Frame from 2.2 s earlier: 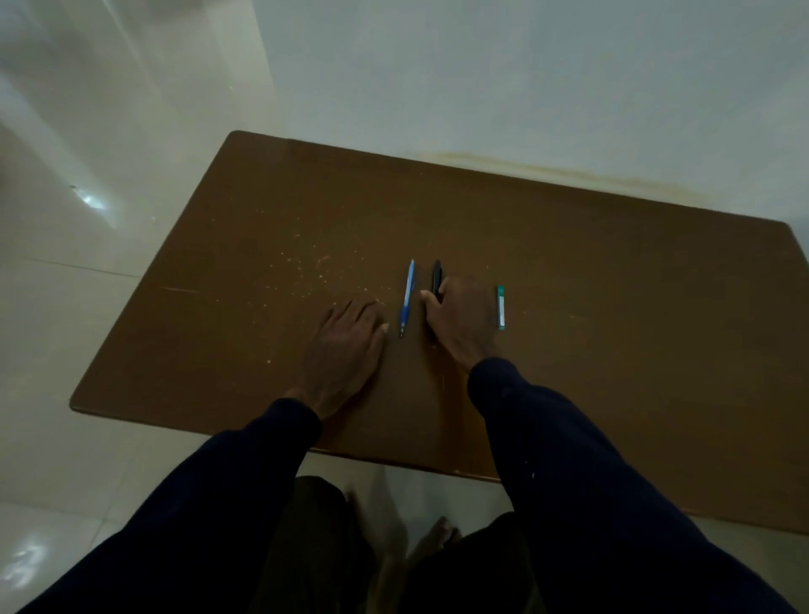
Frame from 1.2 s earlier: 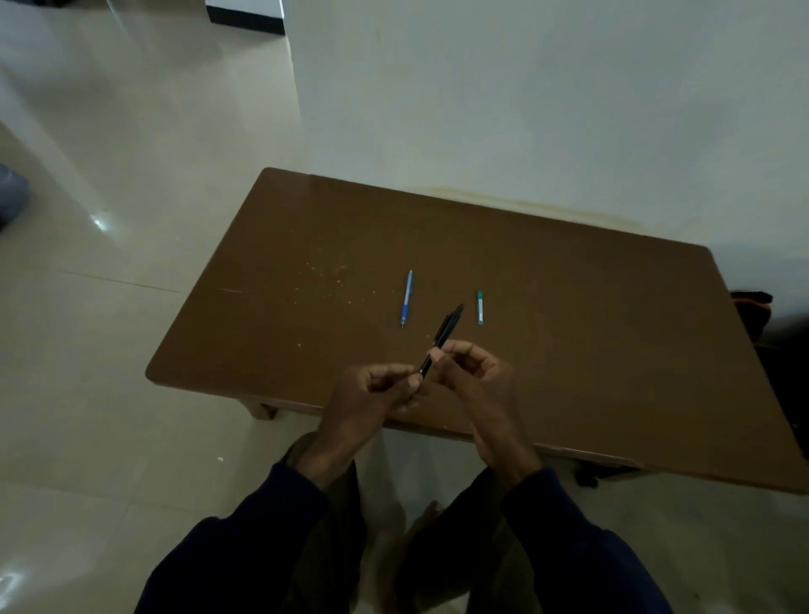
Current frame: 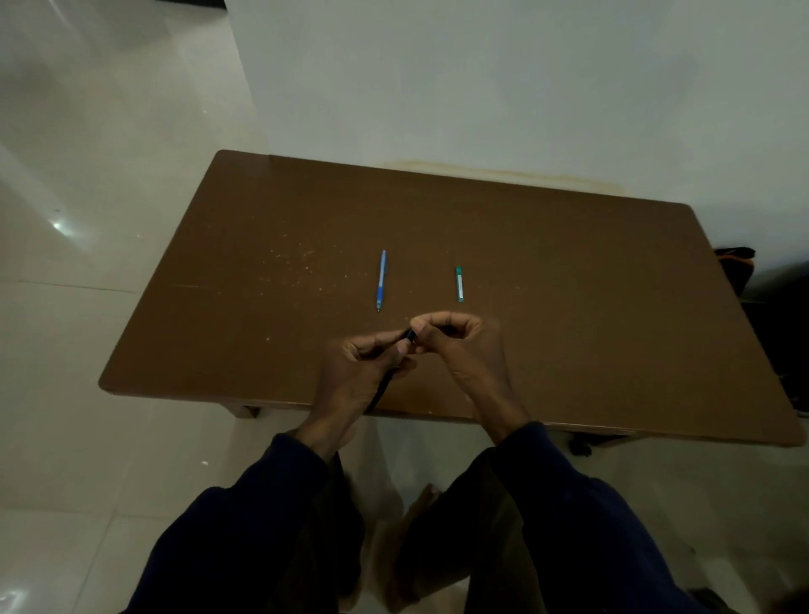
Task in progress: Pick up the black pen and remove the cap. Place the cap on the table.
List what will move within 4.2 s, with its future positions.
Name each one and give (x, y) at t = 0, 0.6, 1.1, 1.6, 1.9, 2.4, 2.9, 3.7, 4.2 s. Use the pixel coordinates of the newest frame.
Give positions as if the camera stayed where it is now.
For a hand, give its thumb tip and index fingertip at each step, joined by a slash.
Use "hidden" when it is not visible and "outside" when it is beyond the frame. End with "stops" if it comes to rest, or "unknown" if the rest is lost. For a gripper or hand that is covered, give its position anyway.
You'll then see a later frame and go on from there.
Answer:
black pen: (389, 373) (384, 378) (375, 372) (382, 365) (386, 363) (386, 348) (386, 349) (388, 343) (385, 343)
small black pen cap: (413, 333) (443, 316) (450, 341) (447, 336) (447, 336) hidden hidden (448, 337) (448, 337)
left hand: (406, 345)/(406, 329) (395, 353)/(397, 345) (389, 351)/(386, 343) (393, 345)/(391, 336) (398, 344)/(397, 336) (405, 349)/(402, 338) (407, 353)/(407, 343) (402, 343)/(399, 335) (400, 341)/(396, 333)
right hand: (419, 324)/(417, 323) (447, 312)/(445, 312) (452, 339)/(451, 337) (453, 339)/(455, 328) (453, 340)/(455, 327) (418, 337)/(416, 335) (425, 340)/(421, 339) (447, 322)/(448, 321) (450, 323)/(452, 319)

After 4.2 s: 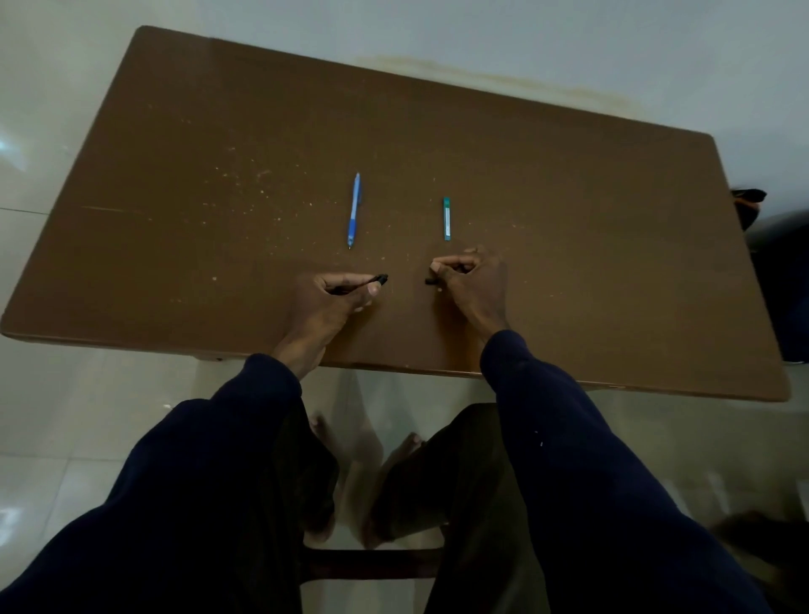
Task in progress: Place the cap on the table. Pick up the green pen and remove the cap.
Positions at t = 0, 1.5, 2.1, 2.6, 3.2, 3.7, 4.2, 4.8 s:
black pen: (350, 291) (384, 275) (381, 284) stops
short green and white pen (lead tube): (447, 220) (447, 220) (449, 224) (459, 232) (408, 255) (397, 284) (402, 302) (391, 306)
small green cap: (447, 201) (447, 201) (441, 207) (455, 205) (406, 222) (404, 268) (415, 289) (456, 295)
left hand: (375, 286)/(370, 275) (389, 256)/(381, 261) (369, 245)/(367, 248) (385, 249)/(385, 247) (402, 265)/(402, 253) (396, 290)/(397, 281) (403, 301)/(406, 289) (392, 310)/(394, 298)
right hand: (435, 265)/(437, 260) (457, 242)/(454, 237) (456, 236)/(450, 242) (464, 256)/(468, 247) (413, 285)/(416, 279) (409, 259)/(410, 252) (423, 280)/(418, 285) (458, 287)/(458, 291)

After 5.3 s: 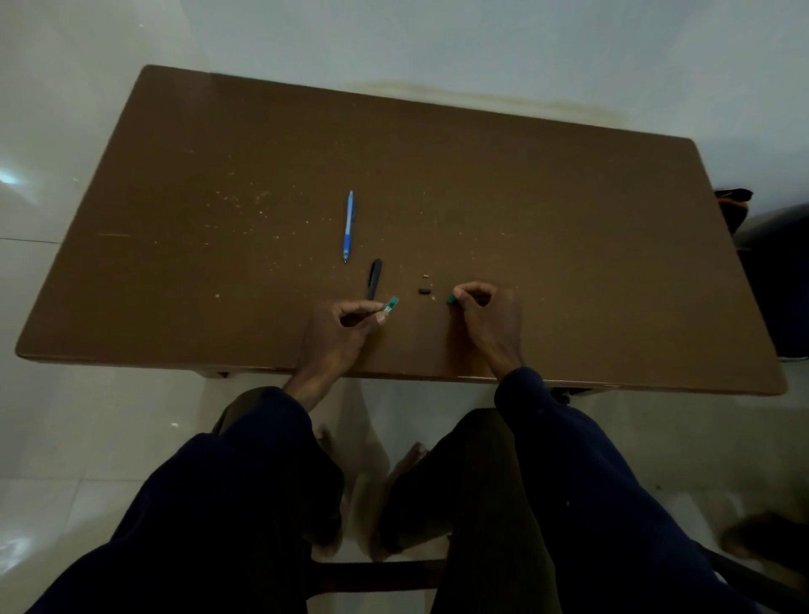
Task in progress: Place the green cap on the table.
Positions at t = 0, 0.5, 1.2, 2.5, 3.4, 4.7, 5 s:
short green and white pen (lead tube): (384, 311) (387, 302) (383, 294) (384, 287) (384, 292) stops
left hand: (384, 314)/(387, 302) (384, 300)/(386, 287) (386, 291)/(388, 278) (373, 277)/(385, 270) (369, 286)/(376, 279) (377, 298)/(381, 289) (379, 300)/(382, 293)
right hand: (459, 289)/(454, 290) (418, 299)/(406, 294) (413, 300)/(403, 294) (411, 298)/(400, 292) (414, 303)/(405, 297) (417, 285)/(414, 285) (417, 285)/(410, 284)

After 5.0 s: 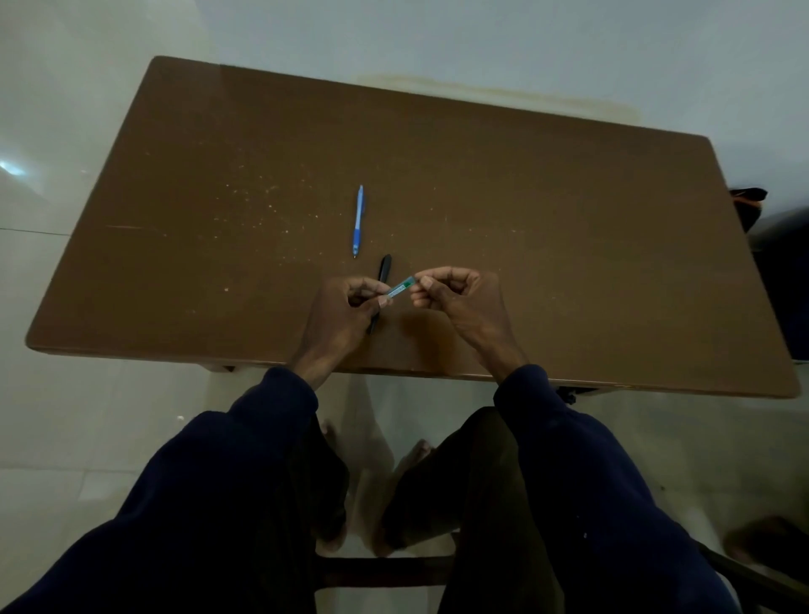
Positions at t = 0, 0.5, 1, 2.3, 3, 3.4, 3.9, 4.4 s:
short green and white pen (lead tube): (396, 291) (395, 293) (398, 296) (396, 297) (404, 299) (426, 299) (438, 314) (438, 316)
left hand: (389, 296)/(393, 289) (389, 296)/(391, 288) (389, 299)/(393, 292) (391, 302)/(393, 294) (399, 305)/(401, 297) (420, 308)/(417, 301) (436, 316)/(432, 316) (436, 316)/(437, 321)
right hand: (429, 281)/(421, 280) (426, 278)/(422, 279) (424, 276)/(423, 278) (436, 270)/(432, 274) (472, 261)/(470, 262) (484, 265)/(483, 264) (497, 270)/(497, 271) (494, 271)/(492, 272)

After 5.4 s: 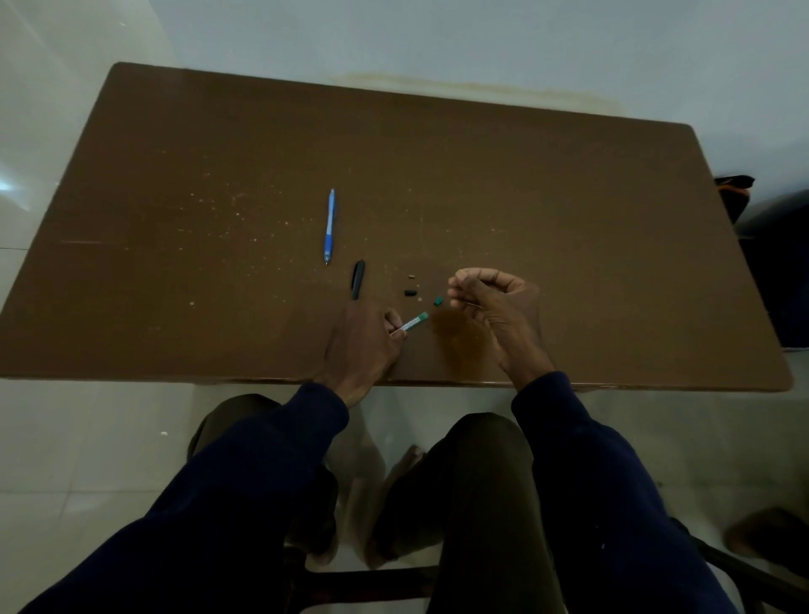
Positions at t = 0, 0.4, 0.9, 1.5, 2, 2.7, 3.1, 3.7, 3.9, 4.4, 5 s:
short green and white pen (lead tube): (408, 325) (407, 326) (406, 315) (402, 309) (400, 307) (396, 300) (392, 299) (391, 298) (391, 295) (393, 293) (381, 292)
left hand: (406, 332)/(402, 330) (407, 336)/(401, 331) (399, 322)/(389, 320) (394, 317)/(392, 302) (392, 315)/(388, 300) (387, 308)/(386, 294) (383, 306)/(381, 291) (375, 290)/(381, 279) (374, 286)/(384, 274) (373, 284)/(387, 272) (359, 286)/(365, 270)
right hand: (461, 280)/(462, 279) (461, 281)/(462, 280) (461, 281)/(460, 278) (454, 276)/(451, 275) (448, 276)/(447, 274) (425, 294)/(422, 293) (432, 292)/(424, 287) (420, 307)/(410, 300) (417, 308)/(407, 301) (418, 309)/(404, 304) (412, 306)/(408, 300)

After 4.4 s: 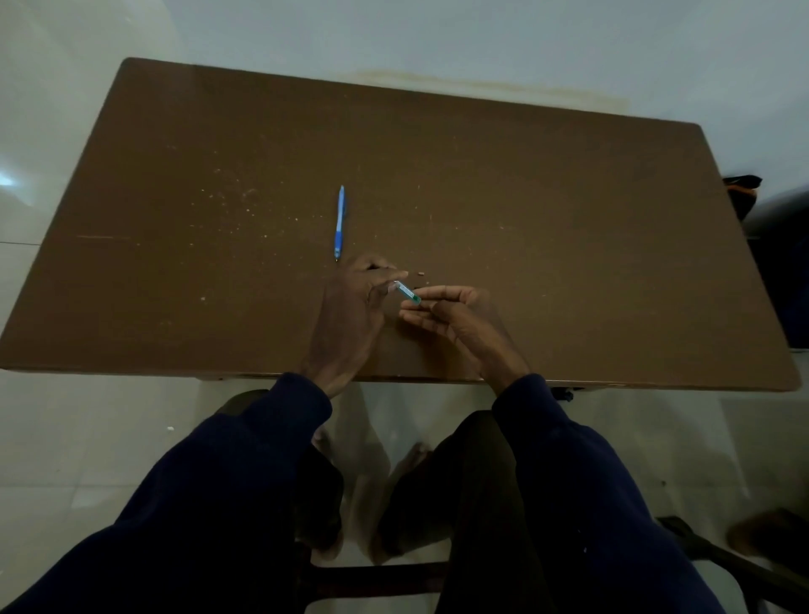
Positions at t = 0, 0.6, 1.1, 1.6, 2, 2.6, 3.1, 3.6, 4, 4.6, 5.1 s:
short green and white pen (lead tube): (404, 290) (392, 289) (393, 291) (395, 293) (396, 294) (395, 292) (397, 290) (396, 289) (403, 296) (411, 308) (412, 312)
left hand: (385, 281)/(399, 269) (371, 283)/(377, 267) (373, 292)/(376, 276) (380, 298)/(381, 284) (380, 299)/(381, 285) (378, 299)/(380, 285) (381, 298)/(383, 284) (381, 298)/(384, 285) (393, 304)/(394, 293) (403, 313)/(399, 302) (407, 320)/(404, 311)
right hand: (429, 306)/(414, 301) (423, 303)/(418, 297) (428, 290)/(422, 288) (425, 289)/(422, 285) (434, 282)/(427, 279) (432, 279)/(422, 280) (430, 276)/(418, 275) (440, 276)/(427, 271) (458, 280)/(447, 279) (471, 287)/(460, 284) (461, 291)/(458, 290)

